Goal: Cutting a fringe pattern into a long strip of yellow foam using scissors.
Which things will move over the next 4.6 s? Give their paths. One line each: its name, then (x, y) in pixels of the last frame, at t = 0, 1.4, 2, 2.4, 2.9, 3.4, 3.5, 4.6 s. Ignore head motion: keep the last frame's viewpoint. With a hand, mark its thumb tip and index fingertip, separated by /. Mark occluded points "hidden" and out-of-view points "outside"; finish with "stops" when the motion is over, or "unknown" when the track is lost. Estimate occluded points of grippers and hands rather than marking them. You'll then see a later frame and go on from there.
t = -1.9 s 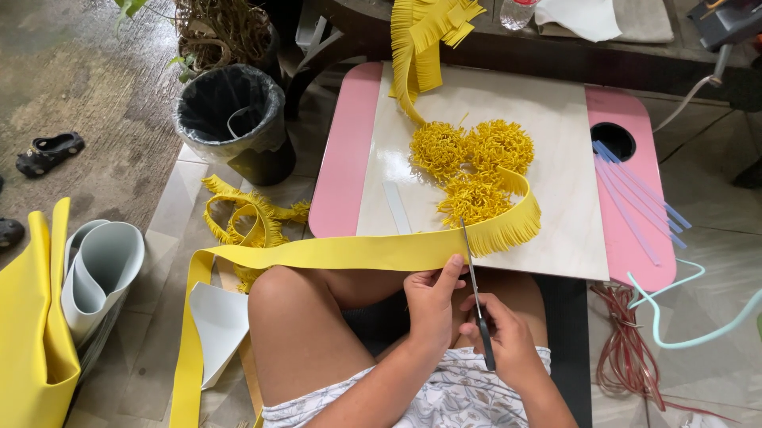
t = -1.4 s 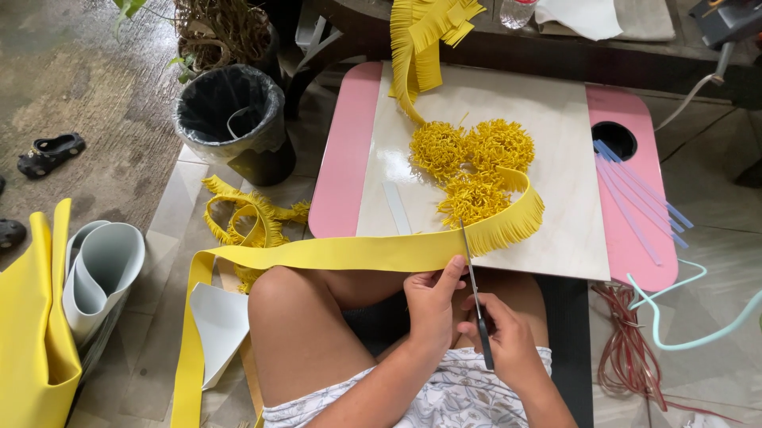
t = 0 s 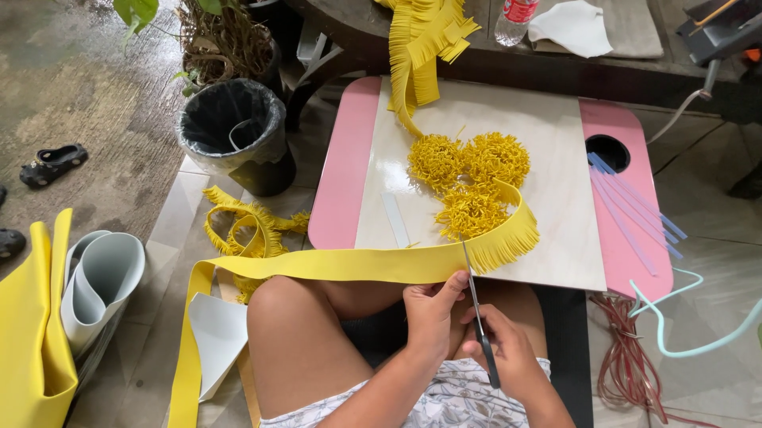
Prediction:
long yellow foam strip: (369, 265) (378, 278) (377, 279) (375, 272) stops
left hand: (462, 276)/(460, 275) (466, 286)/(466, 302) (468, 287)/(467, 300) (444, 270)/(442, 267) (449, 274)/(450, 274) stops
right hand: (460, 343)/(465, 324) (474, 329)/(465, 312) (480, 329)/(464, 310) (467, 346)/(449, 324) (459, 342)/(453, 323) (465, 348)/(453, 320) (460, 345)/(454, 317) (456, 341)/(457, 323)

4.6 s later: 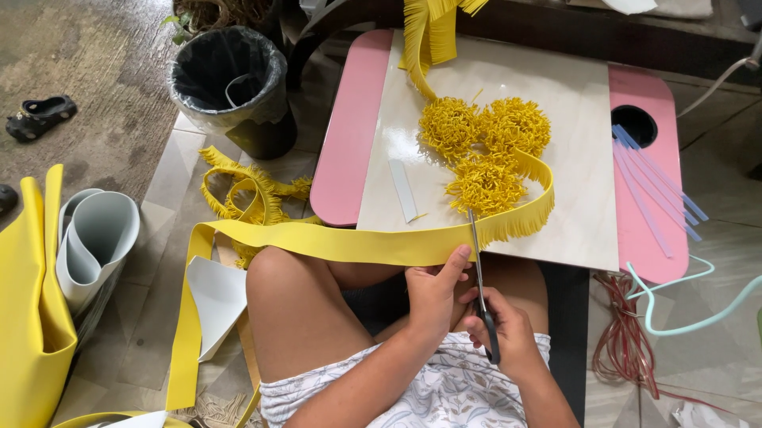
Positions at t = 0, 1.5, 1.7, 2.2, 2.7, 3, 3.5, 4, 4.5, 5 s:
left hand: (463, 252)/(462, 251) (459, 250)/(461, 249) (458, 251)/(462, 251) (457, 251)/(459, 249) (453, 251)/(454, 251) (447, 249)/(449, 249) (453, 250)/(454, 251) (449, 252)/(452, 250) (454, 254)/(457, 250) (466, 253)/(470, 254)
right hand: (464, 321)/(464, 302) (460, 318)/(463, 298) (458, 325)/(463, 297) (455, 317)/(461, 298) (452, 325)/(454, 293) (446, 326)/(451, 296) (449, 319)/(452, 299) (453, 318)/(455, 305) (460, 318)/(456, 308) (474, 323)/(466, 304)

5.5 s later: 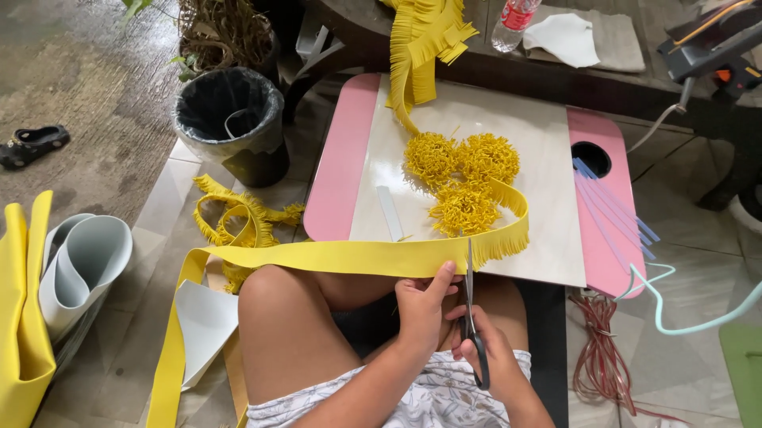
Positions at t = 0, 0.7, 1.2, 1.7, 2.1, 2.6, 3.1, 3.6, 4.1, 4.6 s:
black-handled scissors: (469, 316) (470, 331) (461, 340) (459, 345) (459, 349) (460, 317) (466, 271) (448, 270) (443, 283) (445, 283)
long yellow foam strip: (371, 258) (360, 266) (343, 279) (342, 289) (343, 289) (347, 266) (366, 212) (349, 218) (346, 230) (353, 231)
left hand: (450, 268)/(453, 266) (450, 282)/(454, 284) (442, 299)/(444, 298) (443, 303)/(445, 299) (443, 301)/(446, 297) (442, 277)/(443, 274) (453, 222)/(454, 218) (431, 229)/(432, 224) (423, 234)/(425, 230) (427, 237)/(428, 233)
right hand: (461, 339)/(449, 319) (456, 354)/(454, 330) (441, 364)/(445, 345) (433, 369)/(443, 343) (437, 374)/(448, 342) (436, 341)/(447, 322) (460, 294)/(445, 275) (430, 290)/(432, 285) (427, 300)/(428, 295) (431, 301)/(431, 297)

